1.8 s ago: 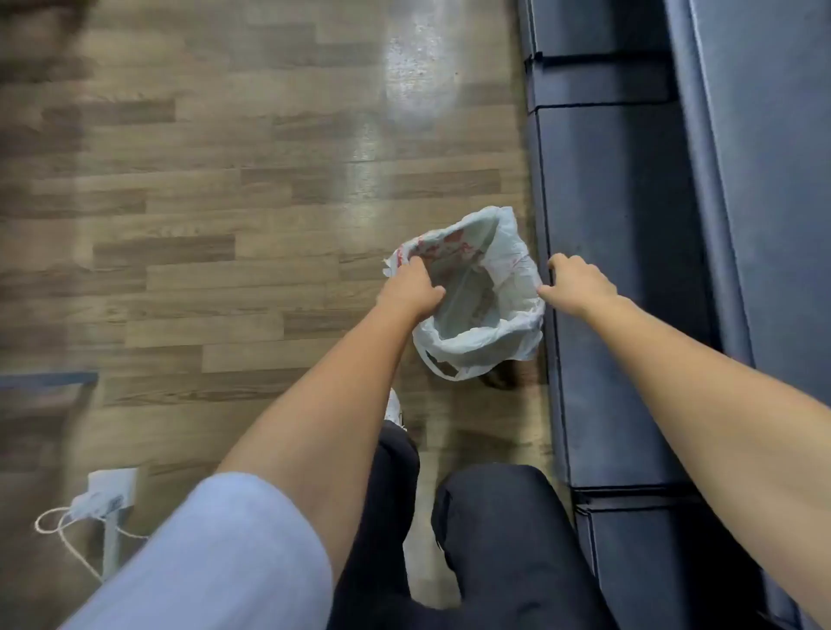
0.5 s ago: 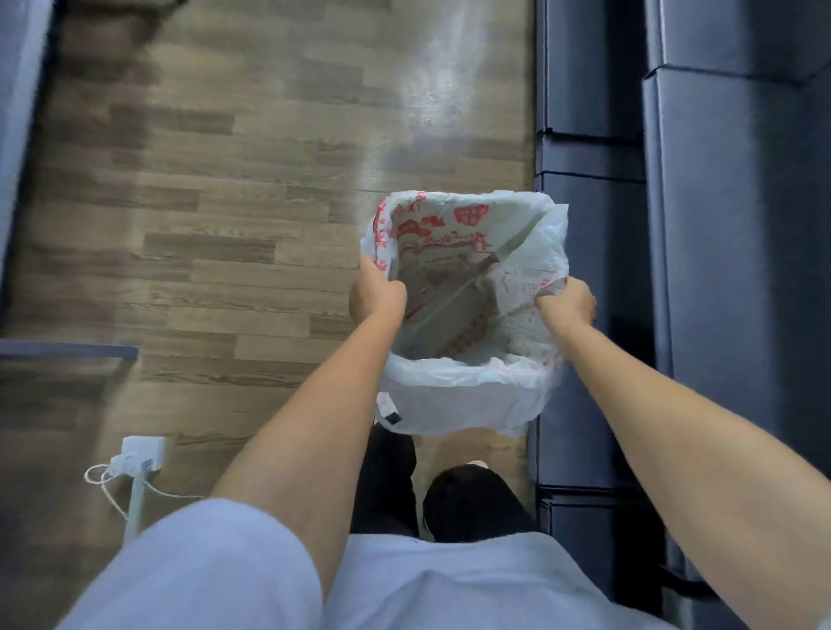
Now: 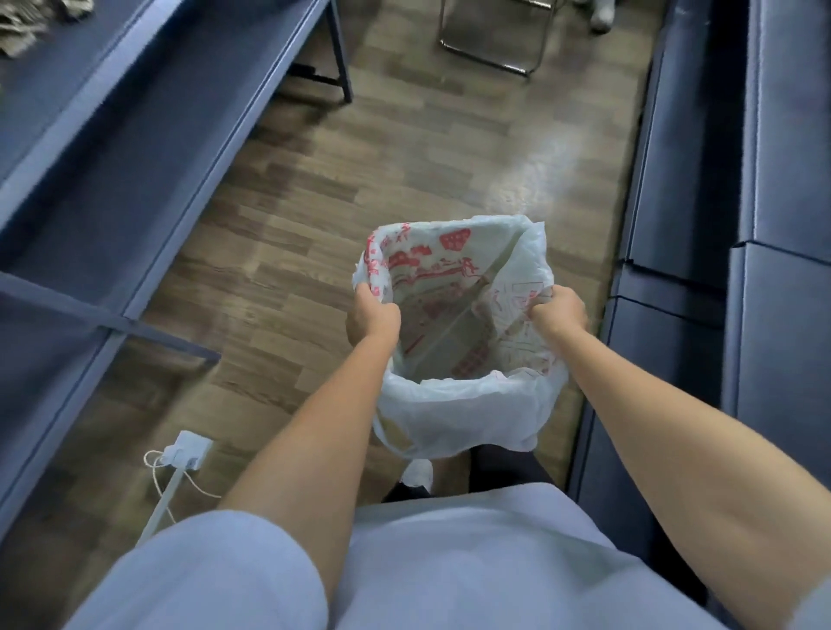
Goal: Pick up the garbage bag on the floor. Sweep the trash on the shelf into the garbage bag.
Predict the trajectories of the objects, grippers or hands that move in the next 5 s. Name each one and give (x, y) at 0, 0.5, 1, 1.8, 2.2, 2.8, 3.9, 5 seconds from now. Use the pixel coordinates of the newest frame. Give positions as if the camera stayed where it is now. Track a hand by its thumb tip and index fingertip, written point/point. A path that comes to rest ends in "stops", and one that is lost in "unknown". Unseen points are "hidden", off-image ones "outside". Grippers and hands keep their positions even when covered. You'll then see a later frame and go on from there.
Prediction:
bin lined with white plastic bag: (461, 331) (473, 190) (418, 103) outside outside outside outside outside
left hand: (378, 310)/(372, 290) (399, 195)/(378, 186) (343, 107)/(321, 107) outside outside outside outside outside
right hand: (536, 309)/(529, 305) (527, 145)/(520, 147) (459, 47)/(452, 54) outside outside outside outside outside

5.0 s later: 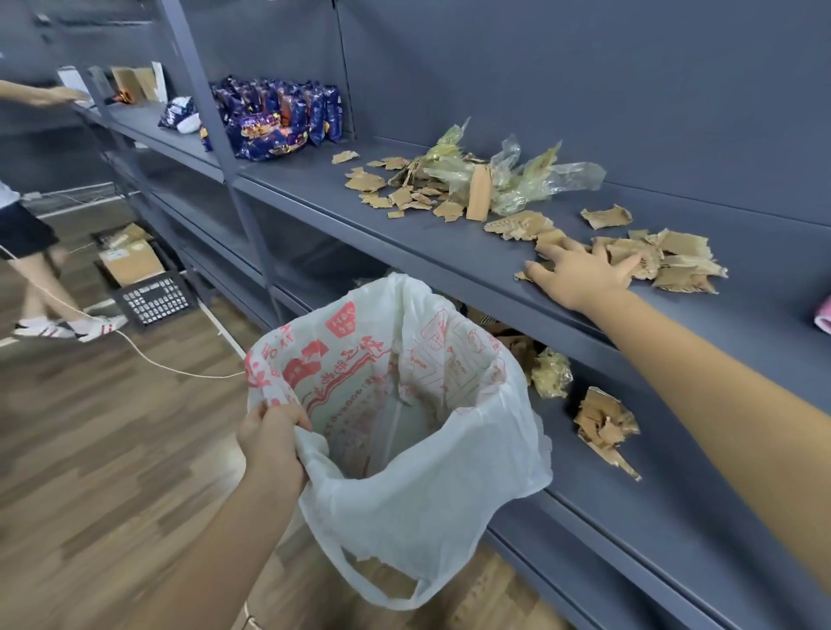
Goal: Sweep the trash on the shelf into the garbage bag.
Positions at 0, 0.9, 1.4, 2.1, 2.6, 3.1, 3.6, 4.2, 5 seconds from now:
bin lined with white plastic bag: (400, 422) (441, 404) (463, 399) (458, 404) (455, 408) (459, 398) (458, 397) (451, 404) (465, 399)
small bunch of cardboard scraps: (610, 257) (582, 265) (572, 261) (518, 269) (500, 275) (521, 267) (504, 260) (431, 307) hidden
left hand: (305, 430)/(300, 416) (358, 378)/(349, 367) (380, 353)/(379, 349) (377, 350)/(378, 334) (373, 348)/(382, 333) (375, 349)/(380, 339) (376, 349)/(379, 339) (373, 347)/(367, 336) (375, 349)/(378, 333)
right hand: (529, 262)/(537, 249) (503, 274)/(503, 267) (504, 275)/(501, 268) (475, 317)/(465, 302) (418, 376)/(422, 361) (440, 326)/(433, 294) (491, 285)/(501, 246) (411, 326)/(425, 303) (595, 235)/(617, 213)

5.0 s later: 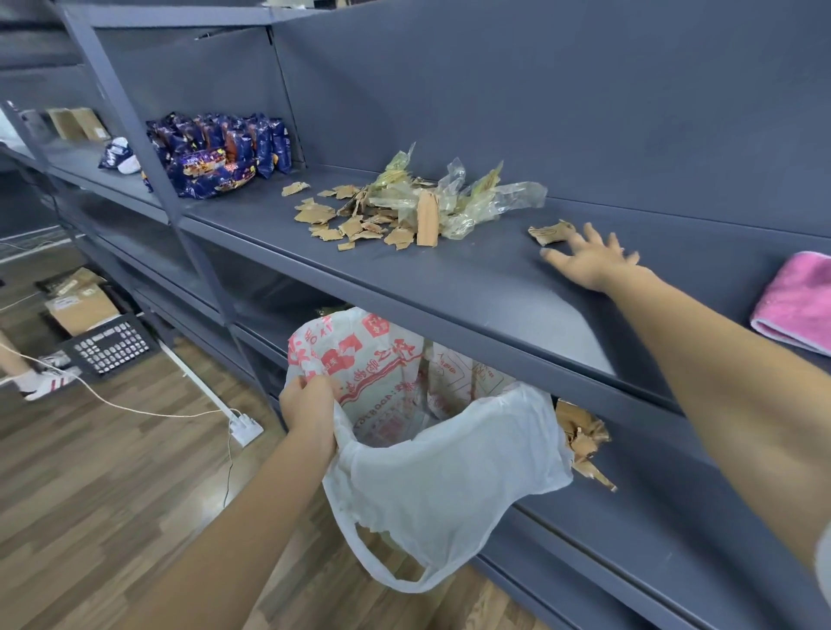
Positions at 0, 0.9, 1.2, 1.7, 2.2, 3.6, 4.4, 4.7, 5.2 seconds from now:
bin lined with white plastic bag: (428, 435) (428, 437) (428, 436) (432, 439) (396, 426) (350, 385) (345, 393) (340, 392) (304, 373)
curled cardboard scrap: (551, 233) (517, 246) (441, 273) hidden hidden hidden hidden hidden hidden
crumpled clear plastic wrap: (470, 200) (470, 200) (470, 200) (470, 200) (470, 200) (355, 258) (360, 335) (356, 335) (321, 331)
left hand: (330, 393)/(332, 376) (335, 400)/(335, 386) (334, 397)/(334, 387) (329, 403)/(329, 390) (306, 400)/(292, 396) (293, 348)/(278, 337) (295, 349)/(278, 340) (293, 345)/(279, 337) (259, 326)/(239, 321)
right hand: (543, 253)/(561, 230) (498, 259)/(506, 245) (431, 298)/(429, 270) (382, 384)/(359, 344) (395, 317)/(387, 280) (367, 277)/(363, 282) (344, 392)/(349, 364) (349, 388)/(342, 390) (320, 301)/(303, 308)

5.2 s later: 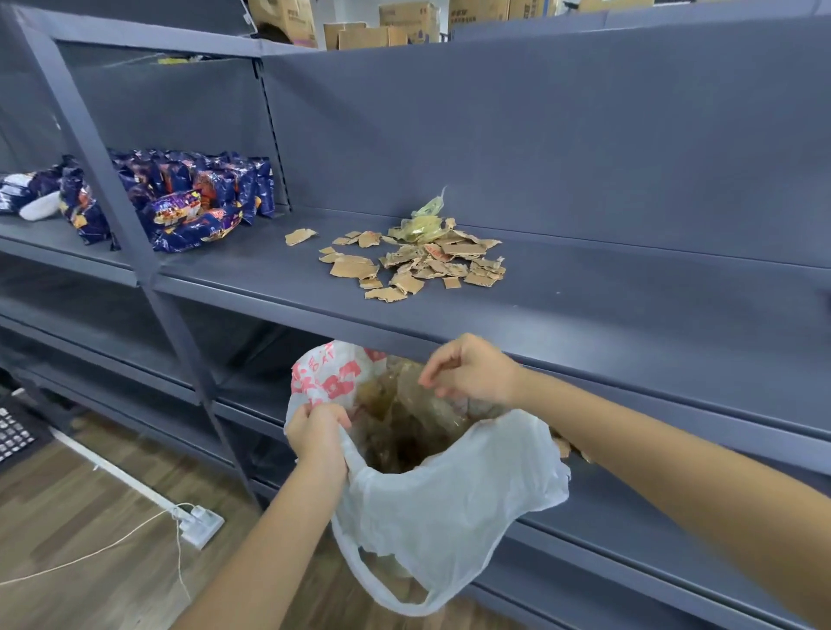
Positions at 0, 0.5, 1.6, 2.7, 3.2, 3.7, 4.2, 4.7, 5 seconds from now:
bin lined with white plastic bag: (426, 468) (420, 439) (407, 444) (405, 446) (419, 440) (421, 441) (419, 427) (387, 405) (402, 412)
crumpled clear plastic wrap: (422, 409) (407, 389) (408, 391) hidden (409, 387) (411, 386) (414, 385) (418, 386) (423, 383)
pile of torn cardboard scraps: (418, 262) (416, 259) (438, 299) (358, 285) (356, 292) (380, 361) hidden hidden hidden
crumpled yellow-green plastic wrap: (423, 223) (423, 223) (423, 223) (423, 223) (423, 223) (423, 223) (423, 223) (411, 227) (413, 237)
left hand: (343, 414)/(333, 414) (324, 421)/(323, 406) (324, 407)/(322, 401) (314, 393)/(321, 391) (328, 416)/(324, 404) (328, 417)/(317, 403) (328, 417)/(321, 401) (321, 421)/(314, 412) unknown
right hand: (438, 376)/(418, 388) (431, 266)/(444, 246) (410, 305)/(422, 287) (370, 432)/(357, 407) (348, 295)/(342, 269) (372, 368)/(355, 345) (424, 270)/(425, 243) (400, 245)/(410, 220) (403, 254)/(413, 238)

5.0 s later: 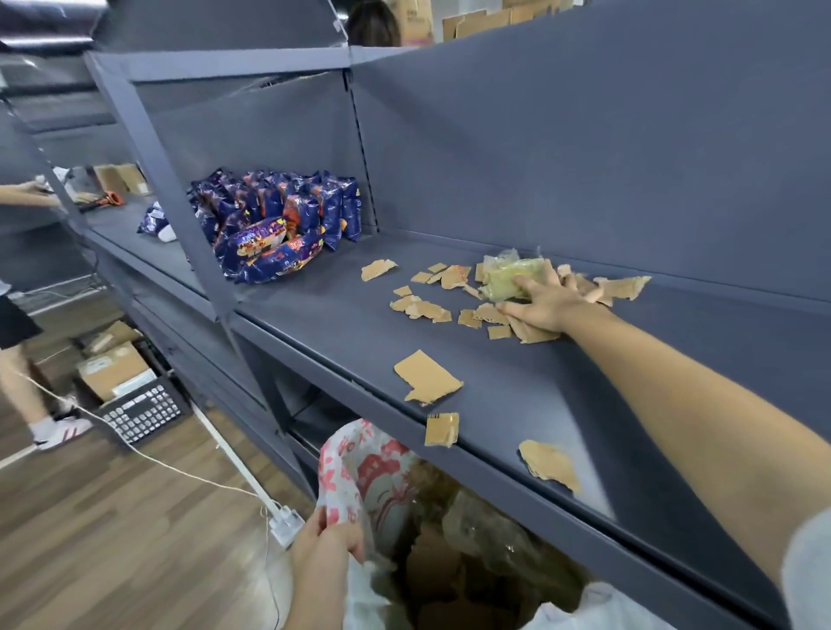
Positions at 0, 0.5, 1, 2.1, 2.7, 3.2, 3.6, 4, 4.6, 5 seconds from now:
bin lined with white plastic bag: (466, 562) (504, 615) outside outside (501, 602) (465, 586) (437, 574) (410, 562) (351, 593) (346, 521)
crumpled yellow-green plastic wrap: (512, 277) (502, 341) (473, 407) (422, 595) (455, 590) (414, 573) (383, 559) (354, 547) hidden hidden
flat cardboard scraps: (427, 377) (427, 377) (427, 377) (427, 377) (427, 377) (427, 377) (441, 385) (423, 411) hidden hidden
right hand: (495, 305)/(512, 279) (497, 378)/(506, 337) (472, 460)/(476, 392) (437, 538)/(409, 483) (551, 357)/(569, 309) (532, 302)/(554, 280) (413, 345)/(424, 311) (391, 379)/(393, 349) (331, 511)/(328, 485) (344, 357)/(353, 318)

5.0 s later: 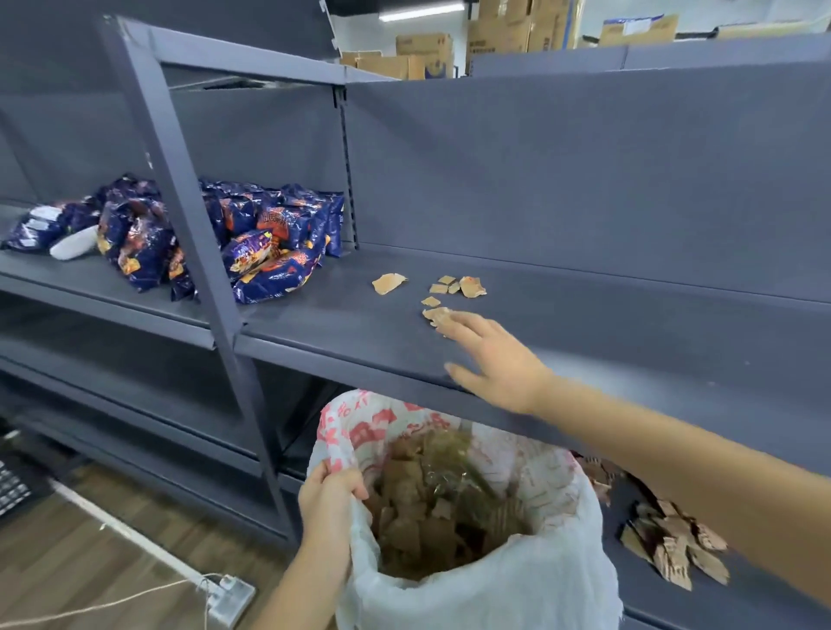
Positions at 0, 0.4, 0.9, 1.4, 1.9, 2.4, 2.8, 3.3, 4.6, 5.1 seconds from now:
bin lined with white plastic bag: (461, 526) (437, 470) (436, 468) (458, 487) (460, 501) (446, 475) (422, 452) (451, 480) outside hidden
bunch of little cardboard bits: (448, 299) (448, 299) (443, 324) (444, 363) (429, 438) hidden hidden hidden hidden hidden
single tan cardboard scrap: (388, 283) (388, 283) (388, 283) (388, 283) (388, 283) (388, 283) (398, 280) (395, 309) hidden hidden
left hand: (368, 497)/(353, 467) (340, 484)/(320, 464) (347, 480)/(328, 453) (351, 470)/(328, 445) (356, 463)/(350, 437) (346, 455)/(342, 440) (356, 474)/(336, 443) (350, 471)/(341, 439) outside unknown
right hand: (443, 361)/(434, 324) (444, 281)/(448, 256) (412, 294)/(423, 278) (404, 334)/(406, 309) (384, 382)/(396, 381) (358, 398)/(347, 387) (365, 306)/(375, 286) (362, 348)/(370, 321) outside outside

